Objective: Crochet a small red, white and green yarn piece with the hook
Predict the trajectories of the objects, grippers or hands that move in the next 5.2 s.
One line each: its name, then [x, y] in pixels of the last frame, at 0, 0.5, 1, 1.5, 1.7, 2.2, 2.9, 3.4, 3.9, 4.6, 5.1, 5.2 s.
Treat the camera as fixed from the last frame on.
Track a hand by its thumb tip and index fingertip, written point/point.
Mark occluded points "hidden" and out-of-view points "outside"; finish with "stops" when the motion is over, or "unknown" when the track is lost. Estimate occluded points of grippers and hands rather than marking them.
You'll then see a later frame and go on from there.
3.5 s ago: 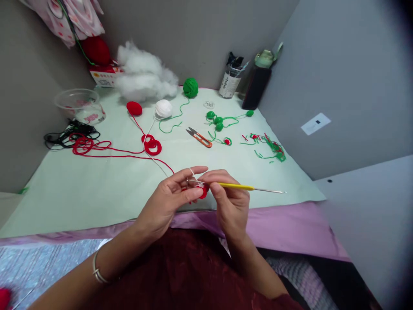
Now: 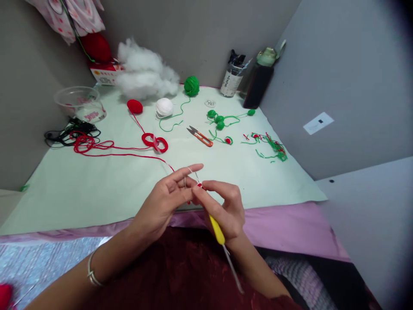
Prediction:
yellow-handled crochet hook: [217, 230] [223, 213] [241, 184] [243, 205] [223, 221] [214, 217] [241, 175] [252, 194] [249, 179] [253, 185] [254, 208] [247, 212]
left hand: [203, 185]/[203, 165] [203, 184]/[203, 164] [206, 186]/[207, 167] [201, 184]/[201, 164] [200, 180]/[201, 164] [200, 181]/[201, 166] [201, 185]/[203, 169] [203, 189]/[203, 171] [201, 190]/[204, 174] [203, 189]/[205, 174] [205, 190]/[205, 172] [205, 189]/[204, 171]
right hand: [203, 198]/[194, 190] [204, 190]/[196, 184] [214, 178]/[207, 179] [211, 193]/[200, 188] [205, 194]/[196, 186] [201, 191]/[194, 182] [224, 175]/[213, 181] [223, 189]/[210, 188] [231, 179]/[220, 184] [228, 186]/[217, 189] [220, 197]/[208, 194] [218, 197]/[205, 194]

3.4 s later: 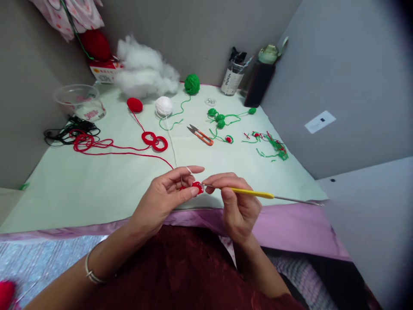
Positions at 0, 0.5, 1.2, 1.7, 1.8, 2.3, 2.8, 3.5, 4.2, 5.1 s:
yellow-handled crochet hook: [253, 193] [251, 178] [254, 184] [255, 207] [249, 211] [238, 214] [217, 217] [243, 175] [250, 203] [239, 182]
right hand: [224, 188]/[210, 187] [232, 178]/[221, 183] [229, 185]/[218, 188] [221, 196]/[208, 193] [219, 196]/[206, 193] [211, 194]/[201, 188] [204, 190]/[195, 184] [225, 177]/[214, 182] [216, 191]/[205, 186] [214, 178]/[206, 177]

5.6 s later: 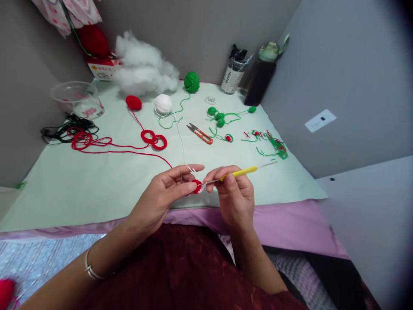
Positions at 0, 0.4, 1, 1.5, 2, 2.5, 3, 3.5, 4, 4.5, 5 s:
yellow-handled crochet hook: [241, 173] [252, 200] [233, 222] [229, 222] [234, 218] [235, 209] [213, 219] [249, 180] [240, 195] [238, 182] [233, 184]
left hand: [201, 182]/[203, 167] [200, 184]/[201, 167] [199, 179]/[198, 161] [192, 174]/[193, 162] [196, 181]/[191, 163] [195, 182]/[197, 171] [199, 180]/[197, 161] [201, 181]/[202, 161] [199, 179]/[204, 165] [203, 182]/[201, 159] [201, 176]/[195, 154]
right hand: [226, 174]/[215, 180] [219, 191]/[207, 188] [206, 197]/[197, 189] [204, 197]/[196, 190] [208, 196]/[197, 187] [209, 190]/[198, 185] [198, 193]/[191, 184] [224, 179]/[214, 180] [212, 184]/[204, 179] [212, 177]/[204, 176] [208, 178]/[200, 177]

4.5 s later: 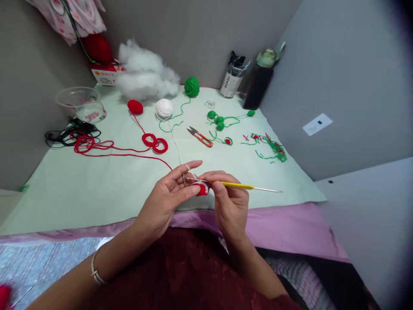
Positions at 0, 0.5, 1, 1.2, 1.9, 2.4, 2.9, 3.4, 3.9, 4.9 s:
yellow-handled crochet hook: [237, 185] [233, 187] [219, 168] [194, 150] [181, 156] [181, 151] [180, 154] [179, 144] [187, 146] [188, 141]
small red and white crochet piece: [202, 189] [198, 190] [193, 150] [186, 129] [183, 146] [187, 144] [185, 144] [183, 136] [186, 140] [189, 130]
left hand: [204, 185]/[202, 162] [201, 179]/[196, 158] [198, 135]/[201, 121] [194, 121]/[197, 108] [191, 143]/[194, 132] [191, 143]/[199, 132] [189, 139]/[197, 136] [187, 132]/[190, 136] [185, 134]/[185, 139] [188, 128]/[189, 135]
right hand: [213, 180]/[205, 179] [209, 181]/[201, 180] [203, 154]/[195, 135] [210, 127]/[198, 119] [191, 133]/[186, 135] [187, 135]/[182, 141] [187, 131]/[185, 138] [187, 132]/[190, 139] [188, 135]/[190, 141] [197, 123]/[200, 131]

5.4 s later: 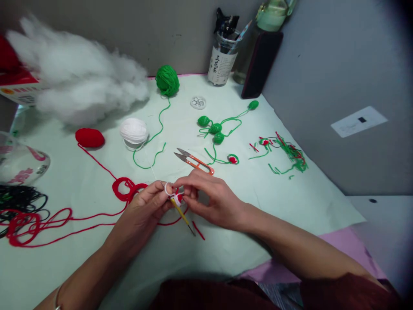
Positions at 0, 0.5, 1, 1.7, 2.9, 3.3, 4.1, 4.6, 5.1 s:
yellow-handled crochet hook: [181, 213] [182, 217] [182, 212] [182, 218] [183, 225] [174, 232] [156, 228] [145, 224] [150, 229]
small red and white crochet piece: [177, 197] [180, 198] [178, 196] [179, 200] [179, 206] [177, 212] [167, 202] [153, 197] [159, 200]
orange thread snips: [195, 161] [195, 161] [195, 161] [195, 161] [195, 161] [195, 161] [198, 162] [196, 179] [189, 187]
left hand: [173, 187]/[175, 191] [177, 191]/[177, 196] [173, 188]/[172, 192] [174, 192]/[176, 195] [176, 195]/[173, 203] [182, 200]/[177, 203] [172, 190]/[168, 202] [161, 182]/[159, 189] [166, 189]/[165, 193]
right hand: [185, 197]/[171, 190] [181, 195]/[176, 195] [185, 193]/[185, 198] [181, 198]/[176, 195] [176, 200]/[182, 199] [182, 199]/[180, 200] [201, 167]/[195, 163] [187, 188]/[181, 187] [177, 192]/[174, 194]

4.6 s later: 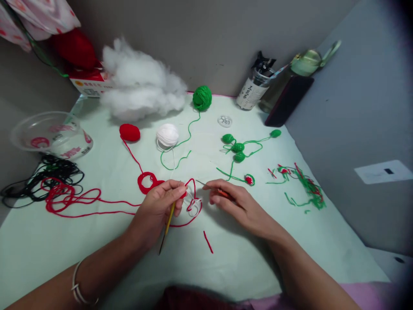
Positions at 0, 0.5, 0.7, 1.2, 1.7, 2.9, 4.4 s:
yellow-handled crochet hook: [169, 220] [172, 226] [172, 228] [171, 226] [185, 306] outside outside
small red and white crochet piece: [179, 197] [184, 201] [185, 202] [183, 198] [195, 257] outside outside
orange thread snips: [217, 190] [207, 196] [207, 196] [224, 171] [232, 177] stops
left hand: [190, 185]/[183, 191] [193, 192]/[188, 196] [194, 194]/[190, 198] [193, 192]/[185, 193] [203, 252]/[205, 233] outside outside/[239, 308]
right hand: [213, 196]/[204, 194] [201, 198]/[195, 199] [201, 197]/[197, 203] [222, 183]/[222, 164] [191, 305]/[177, 303] outside outside

